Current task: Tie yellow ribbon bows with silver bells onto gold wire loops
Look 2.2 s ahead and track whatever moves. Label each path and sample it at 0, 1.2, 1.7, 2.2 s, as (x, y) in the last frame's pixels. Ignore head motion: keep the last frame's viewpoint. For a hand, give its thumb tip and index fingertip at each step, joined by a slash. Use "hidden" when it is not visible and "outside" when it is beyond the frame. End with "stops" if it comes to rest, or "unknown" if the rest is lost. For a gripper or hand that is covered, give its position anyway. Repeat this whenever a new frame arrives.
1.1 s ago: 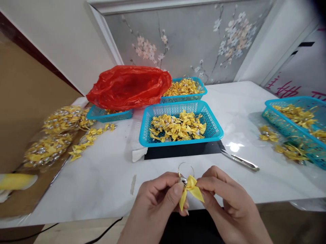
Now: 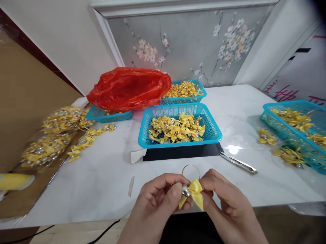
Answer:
yellow bow with silver bell and gold loop: (192, 190) (183, 182) (169, 173) (188, 184)
left hand: (185, 184)/(190, 184) (193, 192)/(185, 187) (172, 176)/(168, 174) (181, 184)/(177, 185)
right hand: (199, 188)/(192, 202) (198, 191)/(184, 195) unknown

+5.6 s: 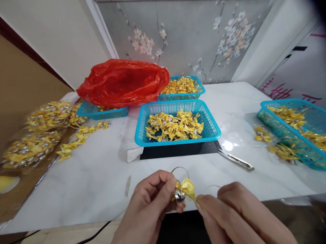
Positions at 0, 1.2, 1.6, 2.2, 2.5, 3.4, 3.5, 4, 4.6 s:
yellow bow with silver bell and gold loop: (183, 188) (184, 187) (189, 187) (188, 190) (191, 199) (188, 202) (188, 203) (183, 201) (177, 196)
needle with yellow thread: hidden hidden hidden (187, 181) (189, 185) (215, 166) (223, 162) (237, 148) (226, 152)
left hand: (182, 179)/(179, 195) (177, 192)/(183, 198) (179, 198)/(191, 200) (180, 191)/(188, 198) (185, 190)/(188, 203) (182, 192)/(185, 205) (181, 191)/(185, 205) (176, 188)/(181, 201) (186, 204)/(182, 195)

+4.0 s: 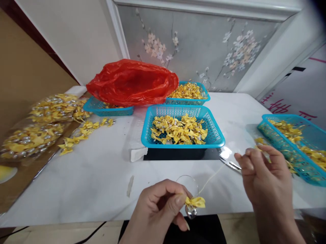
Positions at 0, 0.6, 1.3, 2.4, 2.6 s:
yellow bow with silver bell and gold loop: (193, 203) (187, 197) (190, 206) (184, 195) (185, 197)
needle with yellow thread: (243, 155) (233, 159) (221, 163) (182, 170) (184, 164)
left hand: (187, 190)/(189, 203) (196, 206)/(193, 197) (201, 216)/(194, 199) (181, 187)/(177, 174) (181, 189)/(185, 192)
right hand: (252, 151)/(258, 151) (194, 190)/(198, 209) (225, 164)/(220, 156) (188, 164)/(181, 178) (186, 165)/(179, 166)

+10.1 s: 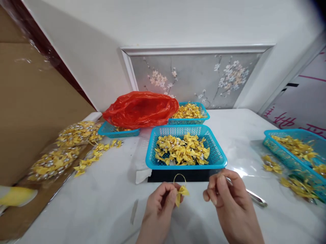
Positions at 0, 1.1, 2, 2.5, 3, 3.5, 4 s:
yellow bow with silver bell and gold loop: (181, 192) (179, 192) (181, 189) (163, 178) (171, 188) (177, 191) (180, 196)
silver thread snips: (253, 196) (253, 196) (253, 196) (253, 196) (253, 196) (253, 196) (244, 191)
needle with yellow thread: (219, 178) (228, 173) hidden hidden (248, 200) (227, 199) (209, 199)
left hand: (178, 187)/(180, 196) (185, 193)/(175, 200) (187, 185)/(174, 187) (167, 174)/(156, 182) (174, 188)/(168, 184) (183, 190)/(177, 187) (185, 195)/(183, 193)
right hand: (221, 175)/(217, 176) (230, 173)/(228, 176) unknown

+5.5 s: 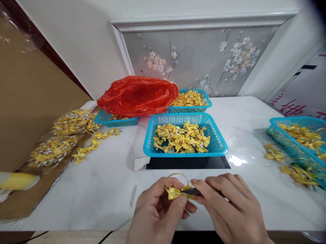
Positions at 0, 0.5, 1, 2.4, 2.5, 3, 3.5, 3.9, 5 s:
yellow bow with silver bell and gold loop: (177, 191) (180, 189) (180, 187) (186, 188) (184, 185) (182, 183) (184, 184) (182, 182) (188, 194)
silver thread snips: hidden (233, 179) (200, 200) (216, 183) (209, 190) (201, 187) (197, 185) (210, 180) (248, 180)
left hand: (191, 191)/(187, 192) (188, 188)/(187, 188) (183, 191)/(184, 189) (182, 183)/(182, 188) (179, 179)/(179, 186) (178, 176)/(177, 186) (182, 179)/(180, 187) (181, 177)/(177, 187) (187, 194)/(186, 184)
right hand: (199, 191)/(192, 183) (231, 186)/(226, 173) (198, 207)/(193, 197) (202, 193)/(194, 182) (203, 199)/(194, 188) (196, 197)/(192, 183) (195, 195)/(190, 184) (212, 188)/(202, 179) (193, 190)/(190, 199)

